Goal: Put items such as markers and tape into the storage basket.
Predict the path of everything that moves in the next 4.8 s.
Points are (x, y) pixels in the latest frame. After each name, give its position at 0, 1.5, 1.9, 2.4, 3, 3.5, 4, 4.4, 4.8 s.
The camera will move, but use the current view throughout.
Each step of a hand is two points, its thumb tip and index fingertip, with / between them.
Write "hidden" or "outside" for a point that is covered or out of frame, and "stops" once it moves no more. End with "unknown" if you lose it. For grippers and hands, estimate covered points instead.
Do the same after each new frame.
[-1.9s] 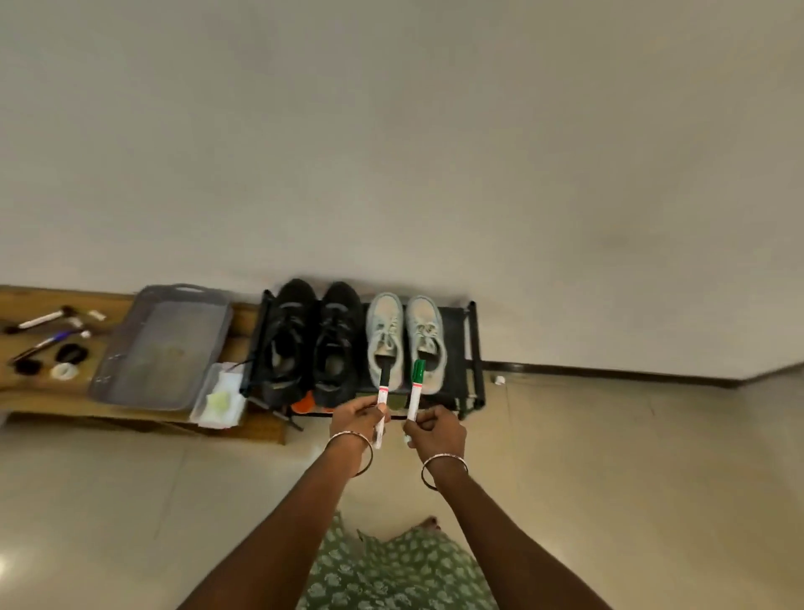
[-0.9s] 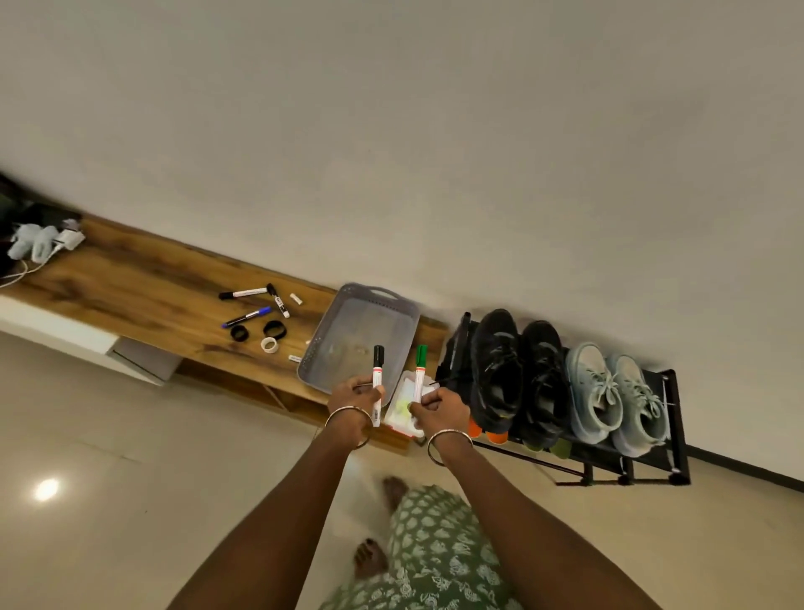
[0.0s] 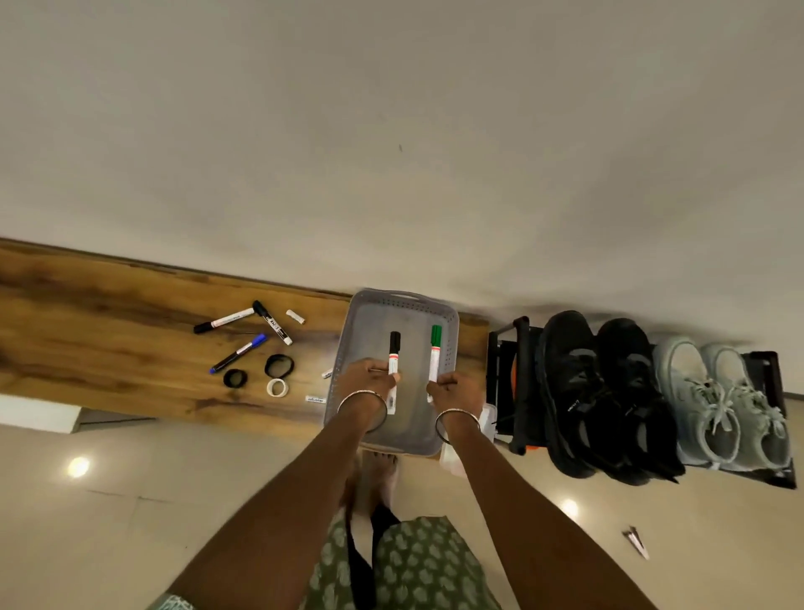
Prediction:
white marker with black cap: (393, 370) (424, 345) stops
marker with blue cap: (239, 353) (239, 353) (239, 353) (239, 353) (247, 342) (310, 323) (380, 334) (397, 335) (408, 333)
black and white marker: (273, 323) (273, 323) (273, 323) (273, 323) (273, 318) (336, 317) (408, 341) (415, 339) (417, 339)
left hand: (399, 376)/(393, 372) (406, 358)/(405, 350) (355, 349)/(361, 345) (230, 346)/(229, 345) (235, 361)/(230, 356) (307, 334)/(303, 333) (377, 350)/(373, 339) (392, 349)/(391, 339) (409, 349)/(403, 337)
right hand: (427, 389)/(432, 386) (435, 363)/(435, 365) (392, 372)/(388, 363) (288, 340)/(291, 339) (280, 336)/(288, 335) (334, 344)/(339, 342) (401, 364)/(406, 364) (409, 357)/(416, 358) (411, 353)/(420, 361)

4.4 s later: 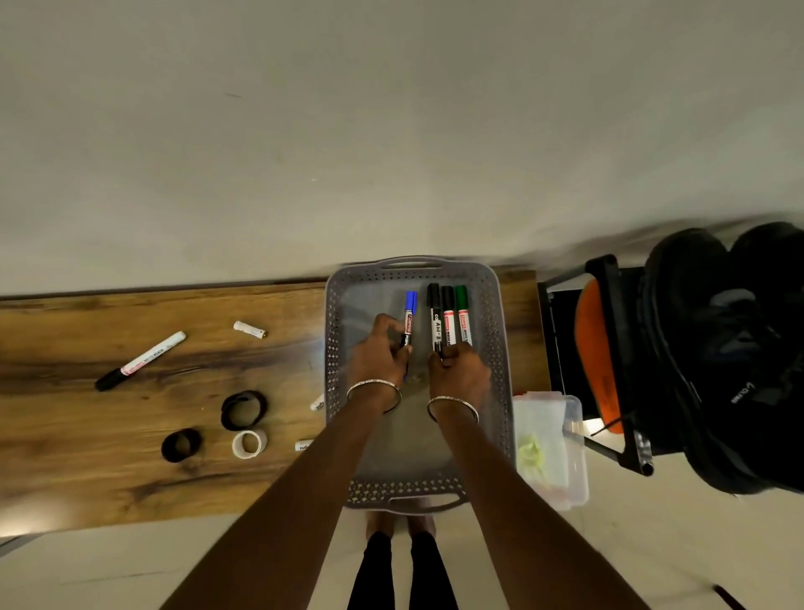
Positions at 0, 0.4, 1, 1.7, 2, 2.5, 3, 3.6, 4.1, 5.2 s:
marker with blue cap: (408, 322) (423, 314) (427, 325) stops
white marker with black cap: (141, 361) (141, 361) (141, 361) (141, 361) (141, 361) (156, 360) (238, 363) (402, 319) (418, 328) (417, 327)
white battery: (250, 330) (250, 330) (250, 330) (250, 330) (250, 330) (254, 330) (299, 376) (454, 408) (462, 415) (463, 389)
left hand: (406, 346)/(401, 331) (431, 338)/(417, 323) (429, 343)/(418, 329) (184, 373)/(192, 367) (138, 372)/(147, 378) (168, 369)/(169, 368) (233, 351)/(232, 363) (409, 321)/(400, 325) (423, 322)/(414, 329) (421, 347)/(410, 328)
right hand: (434, 352)/(444, 351) (436, 346)/(451, 353) (455, 351)/(476, 356) (358, 366)/(352, 356) (253, 352)/(248, 344) (256, 331)/(265, 320) (293, 387)/(296, 376) (456, 415)/(461, 405) (472, 408)/(473, 403) (463, 396)/(466, 398)

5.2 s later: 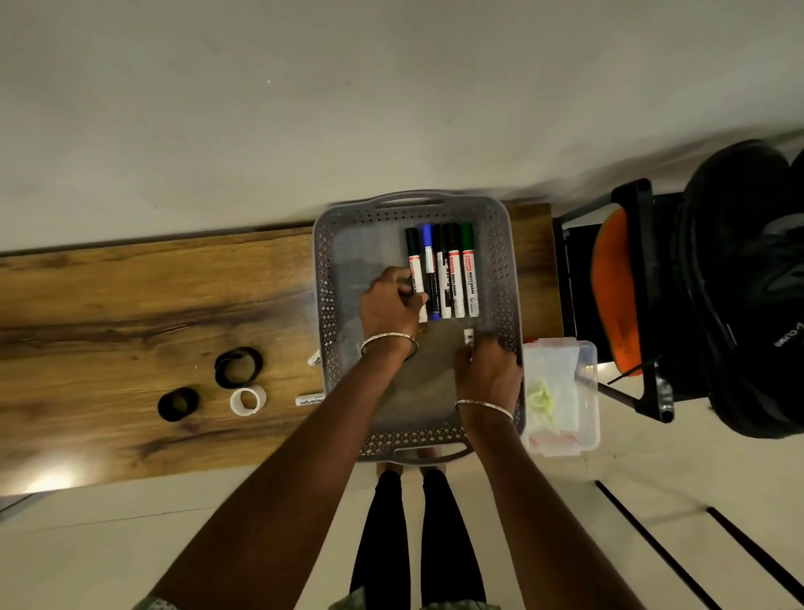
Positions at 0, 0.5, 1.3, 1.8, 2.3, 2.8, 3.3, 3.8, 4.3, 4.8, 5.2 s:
white marker with black cap: (417, 273) (395, 304) stops
white battery: (469, 337) (434, 340) (434, 340) (434, 340) (434, 340) (434, 340) (434, 340) (434, 340) (412, 343) (411, 345) (395, 345)
red battery: hidden hidden (299, 279) (229, 365) (210, 361) (390, 354) (398, 348) (398, 350) (392, 349) (379, 350) (381, 353)
white battery: (309, 399) (309, 399) (309, 399) (298, 408) (285, 418) (434, 363) (420, 352) (417, 346) (418, 348) (419, 351) (402, 349)
left hand: (422, 295)/(410, 275) (358, 296)/(362, 291) (302, 301)/(295, 267) (252, 386)/(216, 353) (238, 377)/(189, 347) (387, 382)/(388, 331) (390, 374)/(395, 329) (403, 378)/(397, 331) (389, 370)/(380, 334) (385, 350)/(372, 355) (373, 376)/(374, 334)
right hand: (469, 346)/(472, 347) (468, 365)/(484, 354) (419, 392)/(417, 389) (298, 411)/(295, 404) (275, 421)/(270, 410) (439, 377)/(449, 377) (424, 371)/(434, 363) (418, 368)/(424, 348) (413, 367)/(411, 331) (411, 368)/(410, 334) (399, 368)/(394, 336)

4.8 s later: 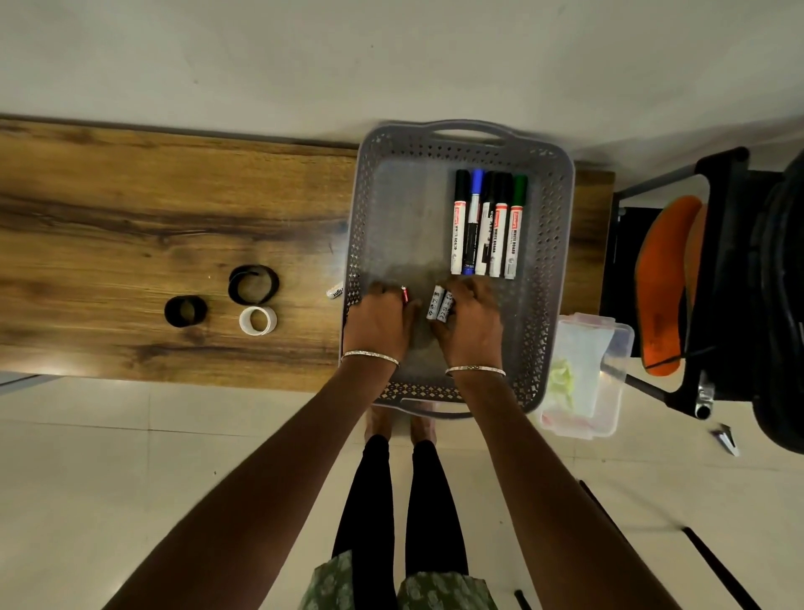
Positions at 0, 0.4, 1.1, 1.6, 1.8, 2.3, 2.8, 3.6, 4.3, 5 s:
white battery: (435, 302) (419, 298) (419, 200) (404, 195) stops
red battery: (406, 296) (406, 299) (399, 242) (394, 200) stops
white battery: (446, 306) (429, 300) (421, 239) (415, 194) stops
white battery: (334, 291) (334, 291) hidden hidden hidden hidden hidden (285, 281) (435, 210) (425, 192)
white tape roll: (258, 319) (258, 319) (258, 319) (258, 319) (258, 319) (258, 319) (258, 319) (258, 318) (385, 248) (406, 242)
left hand: (414, 295)/(397, 299) (395, 321)/(404, 278) (387, 200)/(390, 198) (381, 199)/(379, 179) (380, 204)/(380, 163) (376, 227)/(344, 196) (241, 338)/(231, 303) (268, 325)/(233, 319) (389, 267)/(373, 222) (408, 249)/(394, 218)
right hand: (436, 321)/(441, 284) (424, 317)/(425, 284) (410, 222)/(421, 189) (410, 212)/(408, 170) (410, 212)/(407, 170) (408, 233)/(418, 205) (310, 284)/(312, 272) (289, 293)/(292, 276) (425, 202)/(438, 205) (417, 204)/(434, 180)

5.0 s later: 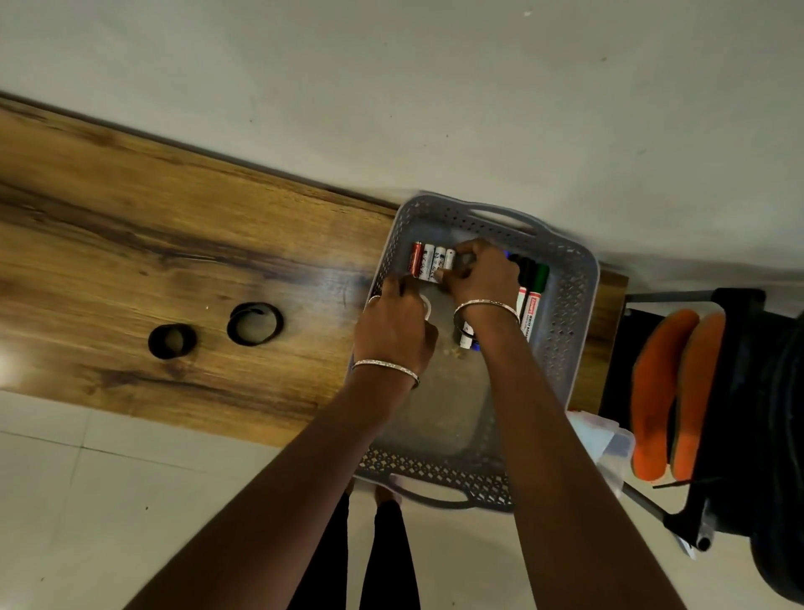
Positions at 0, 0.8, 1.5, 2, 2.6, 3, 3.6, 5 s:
white tape roll: (421, 307) (394, 315) (403, 298) stops
small black tape roll: (172, 341) (172, 341) (172, 341) (172, 341) (167, 342) (269, 345) (370, 329) (389, 329)
large black tape roll: (255, 323) (255, 323) (255, 323) (255, 323) (245, 327) (381, 358) (413, 350) (445, 316)
left hand: (425, 317)/(414, 282) (385, 358)/(384, 316) (397, 343)/(398, 293) (195, 357)/(170, 319) (182, 352)/(155, 324) (279, 366)/(265, 318) (376, 353)/(368, 308) (399, 321)/(396, 286)
right hand: (439, 272)/(458, 251) (433, 329)/(440, 301) (448, 330)/(449, 305) (283, 335)/(293, 314) (230, 344)/(237, 302) (356, 377)/(357, 340) (399, 369)/(403, 329) (457, 316)/(463, 308)

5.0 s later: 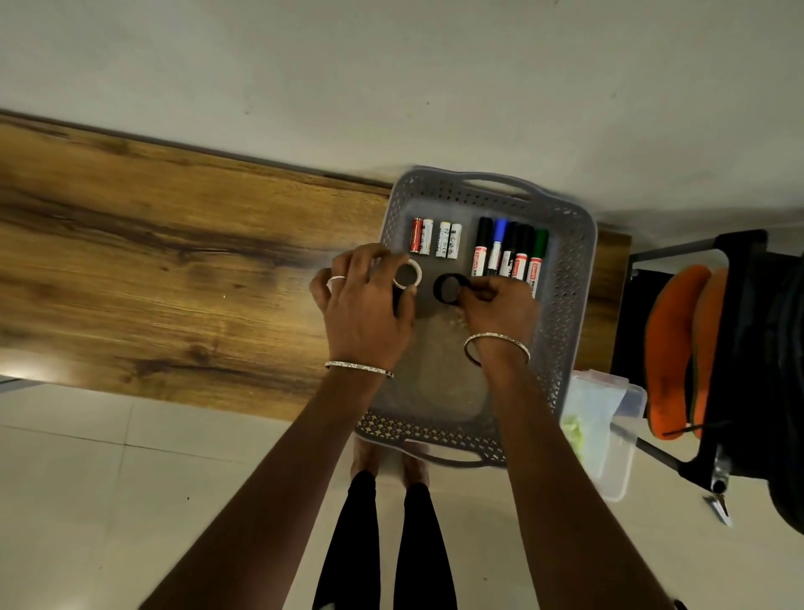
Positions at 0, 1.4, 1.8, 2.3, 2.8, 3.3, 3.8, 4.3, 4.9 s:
left hand: (406, 293)/(400, 260) (405, 328)/(381, 278) (411, 328)/(383, 285) (492, 374)/(485, 325) outside outside outside outside outside
right hand: (463, 287)/(469, 279) (472, 271)/(468, 256) (481, 314)/(477, 298) (560, 372)/(556, 358) outside outside outside outside (781, 548)/(785, 535)

